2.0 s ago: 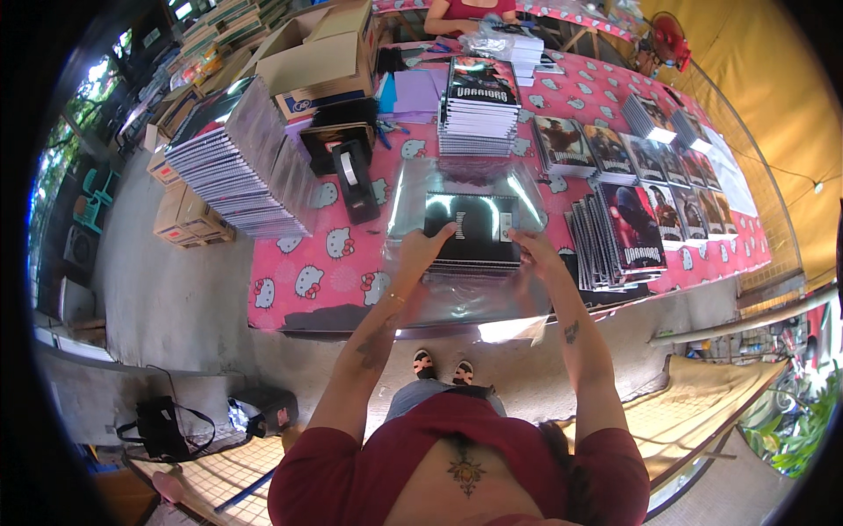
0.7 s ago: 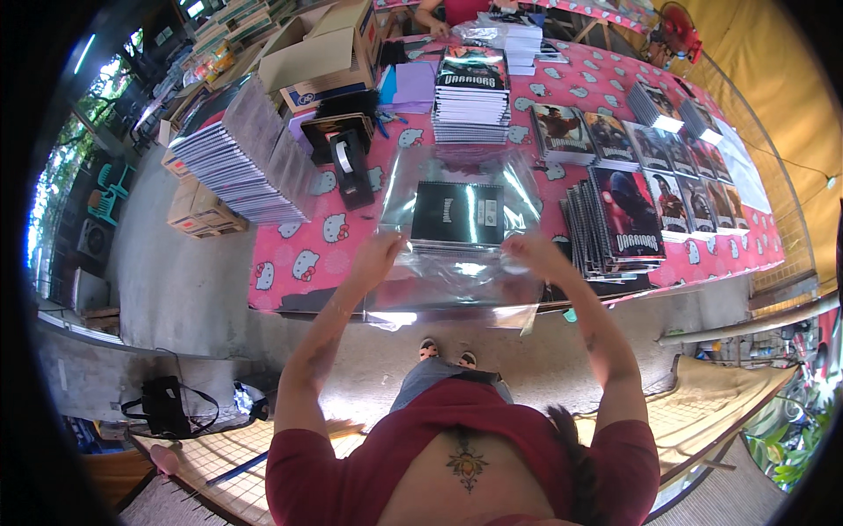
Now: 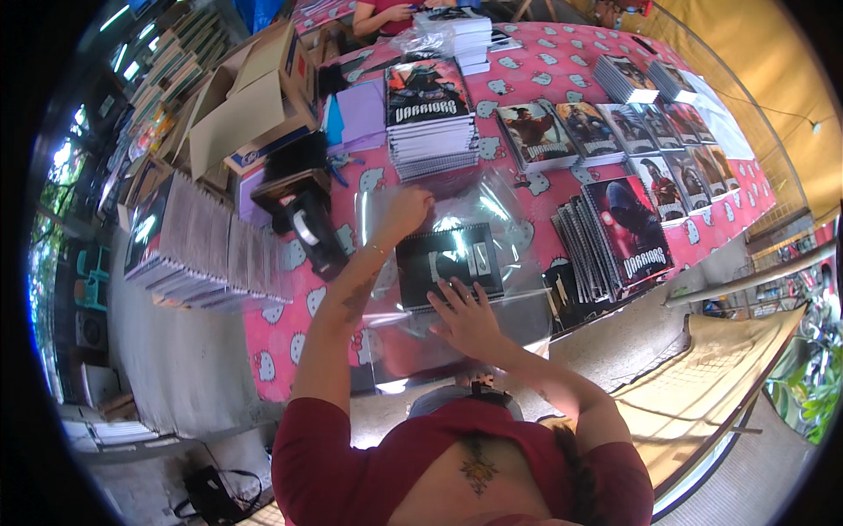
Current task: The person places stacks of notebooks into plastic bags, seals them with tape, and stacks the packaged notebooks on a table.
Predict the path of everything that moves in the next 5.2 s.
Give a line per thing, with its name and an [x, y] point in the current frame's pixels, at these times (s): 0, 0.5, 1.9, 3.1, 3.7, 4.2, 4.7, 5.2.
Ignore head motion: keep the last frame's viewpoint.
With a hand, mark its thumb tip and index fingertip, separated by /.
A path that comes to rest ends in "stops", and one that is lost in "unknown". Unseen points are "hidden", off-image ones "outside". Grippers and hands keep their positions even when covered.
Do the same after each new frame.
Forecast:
left hand: [429, 201]/[427, 197] [435, 199]/[435, 192] [445, 254]/[448, 243] [458, 280]/[455, 259] [318, 267]/[322, 265] [457, 267]/[448, 271] [460, 277]/[438, 283] [473, 302]/[458, 297]
right hand: [436, 329]/[433, 295] [438, 327]/[433, 295] [434, 326]/[431, 293] [470, 307]/[467, 273] [470, 308]/[464, 276] [470, 309]/[470, 281] [464, 309]/[470, 271] [463, 265]/[471, 256]

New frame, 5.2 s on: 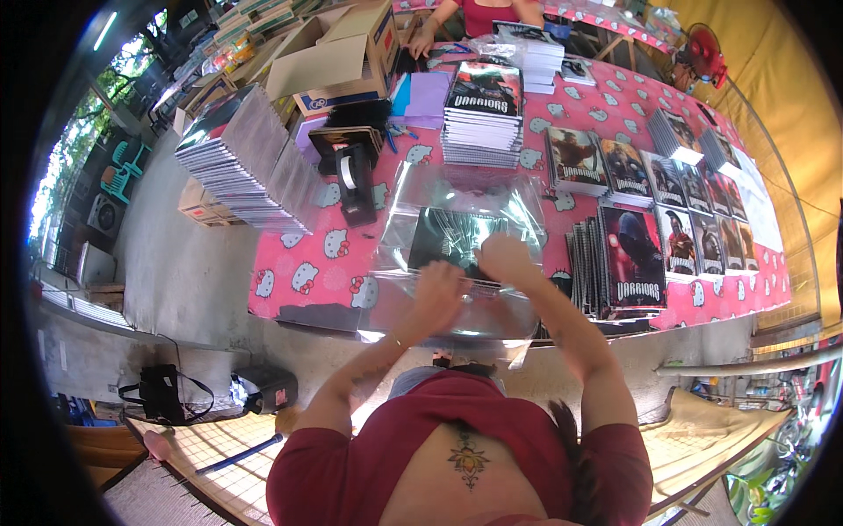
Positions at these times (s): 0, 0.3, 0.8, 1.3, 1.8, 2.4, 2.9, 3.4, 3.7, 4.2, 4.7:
stack of spiral notebooks: [460, 243] [457, 237] [455, 231] [448, 231] [445, 232] [450, 231] [451, 238] [460, 234] [448, 233] [450, 237] [455, 234]
clear plastic wrapping sheet: [461, 241] [461, 232] [454, 224] [446, 224] [436, 225] [450, 217] [455, 230] [462, 222] [450, 222] stops
left hand: [472, 283]/[460, 275] [466, 285]/[466, 264] [407, 167]/[406, 158] [353, 199]/[355, 204] [372, 197]/[375, 187] [440, 185]/[446, 179] [462, 198]/[466, 193] [453, 212]/[460, 183] [408, 183]/[414, 176] [420, 204]/[429, 197] [459, 207]/[457, 191]
right hand: [474, 248]/[484, 245] [493, 192]/[498, 200] [488, 158]/[487, 150] [456, 214]/[453, 196] [403, 217]/[411, 189] [466, 123]/[468, 104] [471, 256]/[457, 222] [476, 185]/[474, 178] [467, 247]/[462, 213] [457, 236]/[457, 215] [463, 175]/[465, 158]

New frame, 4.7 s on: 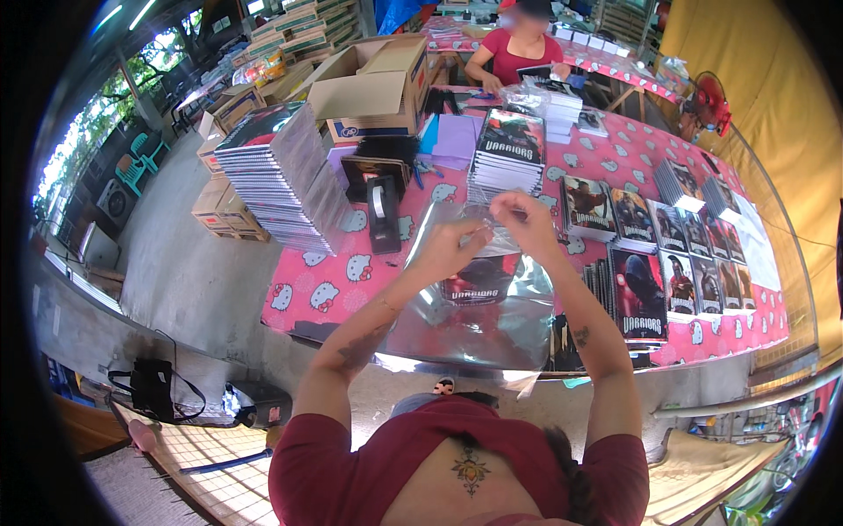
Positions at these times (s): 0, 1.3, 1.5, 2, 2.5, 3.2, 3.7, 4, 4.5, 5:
left hand: [488, 242]/[485, 227] [472, 223]/[473, 219] [464, 256]/[464, 221] [470, 246]/[462, 227] [473, 217]/[474, 221] [370, 252]/[370, 256] [466, 234]/[461, 230] [470, 246]/[473, 254] [487, 262]/[478, 229] [448, 278]/[434, 245]
right hand: [492, 213]/[495, 198] [494, 200]/[488, 178] [496, 267]/[491, 220] [487, 248]/[491, 232] [492, 237]/[489, 228] [490, 236]/[489, 230] [491, 237]/[488, 213] [487, 241]/[491, 210] [431, 306]/[433, 296] [504, 291]/[509, 263]

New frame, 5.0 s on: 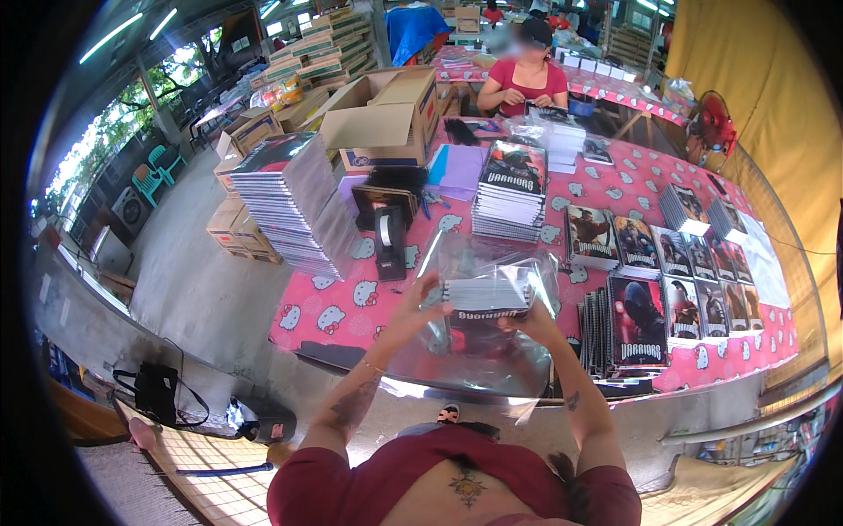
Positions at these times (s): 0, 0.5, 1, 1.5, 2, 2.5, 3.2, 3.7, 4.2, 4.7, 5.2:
clear plastic wrapping sheet: [486, 292] [480, 297] [478, 293] [478, 296] [489, 304] [495, 292] [485, 295] [482, 296] [482, 297] [481, 312] [483, 297]
left hand: [446, 306]/[435, 274] [388, 260]/[387, 266] [377, 272]/[374, 268] [438, 279]/[445, 272] [484, 290]/[492, 282] [473, 322]/[491, 294] [480, 257]/[471, 253] [465, 286]/[467, 270] [470, 291]/[475, 278] [466, 324]/[478, 300] [472, 292]/[468, 274]
right hand: [501, 319]/[508, 292] [464, 302]/[467, 275] [445, 295]/[448, 274] [455, 316]/[461, 284] [493, 337]/[481, 304] [488, 279]/[490, 264] [491, 279]/[494, 267] [472, 268]/[472, 239] [497, 301]/[487, 267] [495, 317]/[494, 307] [498, 293]/[497, 272]

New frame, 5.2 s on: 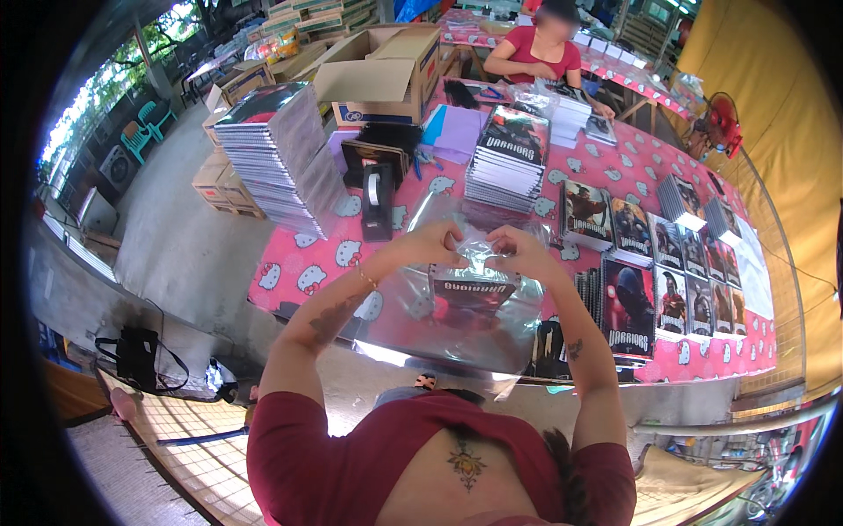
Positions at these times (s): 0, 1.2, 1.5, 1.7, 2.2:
stack of spiral notebooks: [473, 274] [473, 274] [473, 274] [473, 274] [408, 154]
clear plastic wrapping sheet: [473, 267] [474, 265] [471, 269] [473, 268] [408, 150]
left hand: [461, 260]/[458, 241] [467, 241]/[460, 230] [458, 263]/[472, 258] [444, 254]/[457, 238] [378, 211]/[350, 174]
right hand: [489, 263]/[490, 241] [488, 258]/[489, 242] [485, 259]/[486, 237] [498, 267]/[513, 231] [550, 271]/[539, 211]

